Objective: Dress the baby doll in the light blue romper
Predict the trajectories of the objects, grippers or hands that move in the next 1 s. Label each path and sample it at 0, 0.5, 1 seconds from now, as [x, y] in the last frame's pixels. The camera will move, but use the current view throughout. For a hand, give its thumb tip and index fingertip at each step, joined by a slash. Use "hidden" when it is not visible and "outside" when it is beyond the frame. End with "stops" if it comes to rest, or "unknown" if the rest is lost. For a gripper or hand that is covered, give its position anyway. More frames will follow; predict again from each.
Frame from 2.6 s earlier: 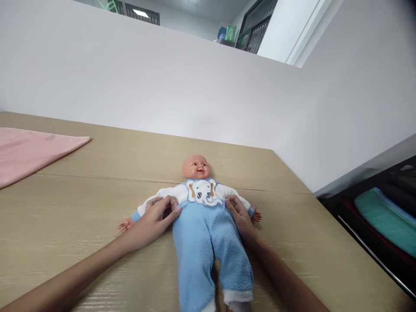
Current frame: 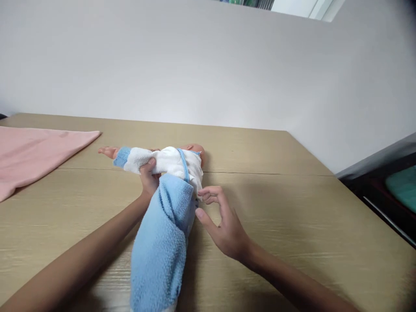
right hand: [200, 210]/[200, 194] [182, 196]/[186, 186] [183, 180]/[187, 186]

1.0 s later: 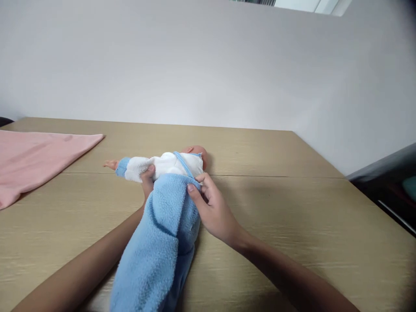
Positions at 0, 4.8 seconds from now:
baby doll in light blue romper: [174, 198] [221, 214]
left hand: [155, 164]/[155, 160] [192, 203]/[194, 202]

